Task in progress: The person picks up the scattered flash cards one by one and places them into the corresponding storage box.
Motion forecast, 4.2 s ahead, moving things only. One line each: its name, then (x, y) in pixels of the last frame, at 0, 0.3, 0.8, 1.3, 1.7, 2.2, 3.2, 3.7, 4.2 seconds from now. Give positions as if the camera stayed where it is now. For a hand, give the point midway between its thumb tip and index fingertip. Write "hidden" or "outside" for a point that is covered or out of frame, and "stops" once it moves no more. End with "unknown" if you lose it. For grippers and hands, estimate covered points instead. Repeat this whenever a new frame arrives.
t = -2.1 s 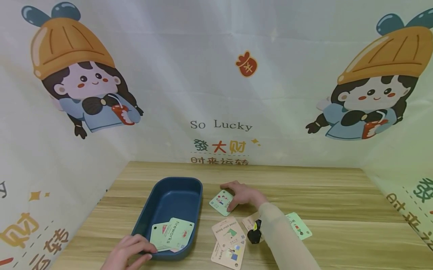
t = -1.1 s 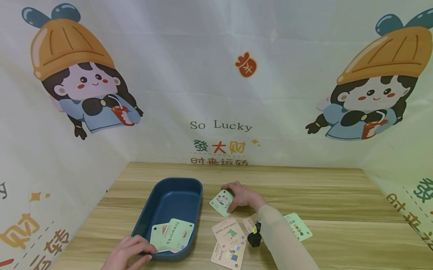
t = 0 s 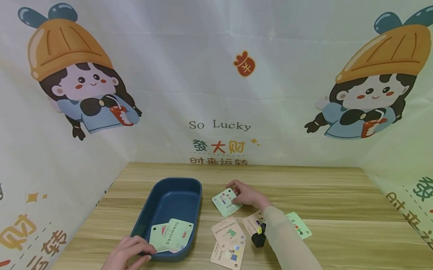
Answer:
green "visit" flash card: (227, 202) (227, 202) (227, 201) (226, 202) (225, 202) (225, 200) (225, 186) (225, 180) (223, 176)
right hand: (224, 191) (225, 190) (226, 189) (226, 189) (225, 189) (226, 187) (228, 177) (229, 171) (227, 167)

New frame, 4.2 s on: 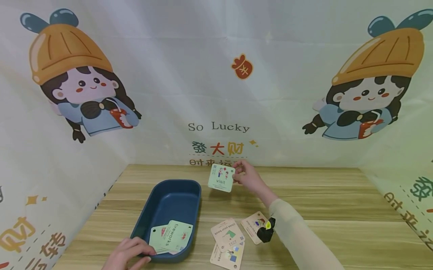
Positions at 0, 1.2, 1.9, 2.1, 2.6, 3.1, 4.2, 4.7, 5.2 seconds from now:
green "visit" flash card: (222, 178) (208, 175) (192, 183) (187, 188) (176, 202) (170, 214) (167, 229) (169, 234) (174, 235)
right hand: (226, 169) (215, 167) (201, 172) (196, 175) (187, 185) (180, 195) (175, 208) (172, 211) (172, 206)

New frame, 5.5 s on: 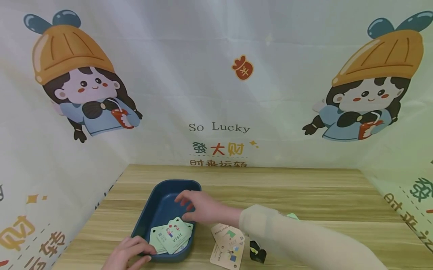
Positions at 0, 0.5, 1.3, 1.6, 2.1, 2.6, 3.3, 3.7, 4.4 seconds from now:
right hand: (177, 204) (187, 200) (208, 204) (215, 204) (229, 202) (243, 198) (258, 200) (267, 206) (276, 216)

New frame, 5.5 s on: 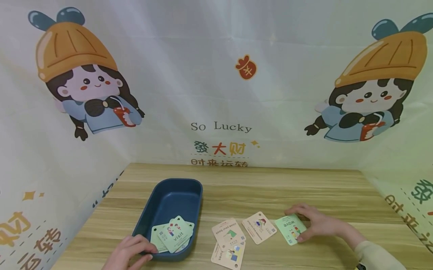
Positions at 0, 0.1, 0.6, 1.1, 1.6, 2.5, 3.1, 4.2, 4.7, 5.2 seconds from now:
green "wave" flash card: (292, 229) (292, 228) (292, 228) (292, 228) (292, 230) (294, 229) (295, 227) (294, 215) (288, 207) (284, 199)
right hand: (281, 219) (281, 219) (281, 219) (282, 222) (282, 222) (285, 215) (291, 214) (292, 206) (288, 199) (285, 193)

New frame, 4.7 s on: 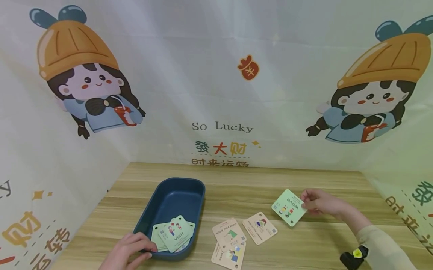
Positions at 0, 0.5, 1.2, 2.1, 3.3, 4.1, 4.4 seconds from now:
green "wave" flash card: (290, 208) (286, 200) (277, 193) (259, 186) (231, 178) (208, 181) (200, 190)
right hand: (289, 200) (286, 194) (278, 188) (262, 182) (238, 173) (218, 178) (209, 183)

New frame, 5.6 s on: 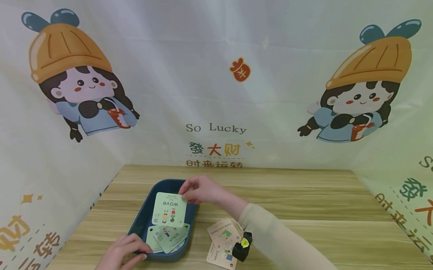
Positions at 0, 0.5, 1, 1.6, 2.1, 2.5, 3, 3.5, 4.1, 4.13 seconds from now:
green "wave" flash card: (169, 210) (166, 217) (166, 235) stops
right hand: (179, 192) (174, 196) (175, 195) (188, 193) (196, 194) (202, 195) (207, 197) (214, 200) (223, 203) (224, 203)

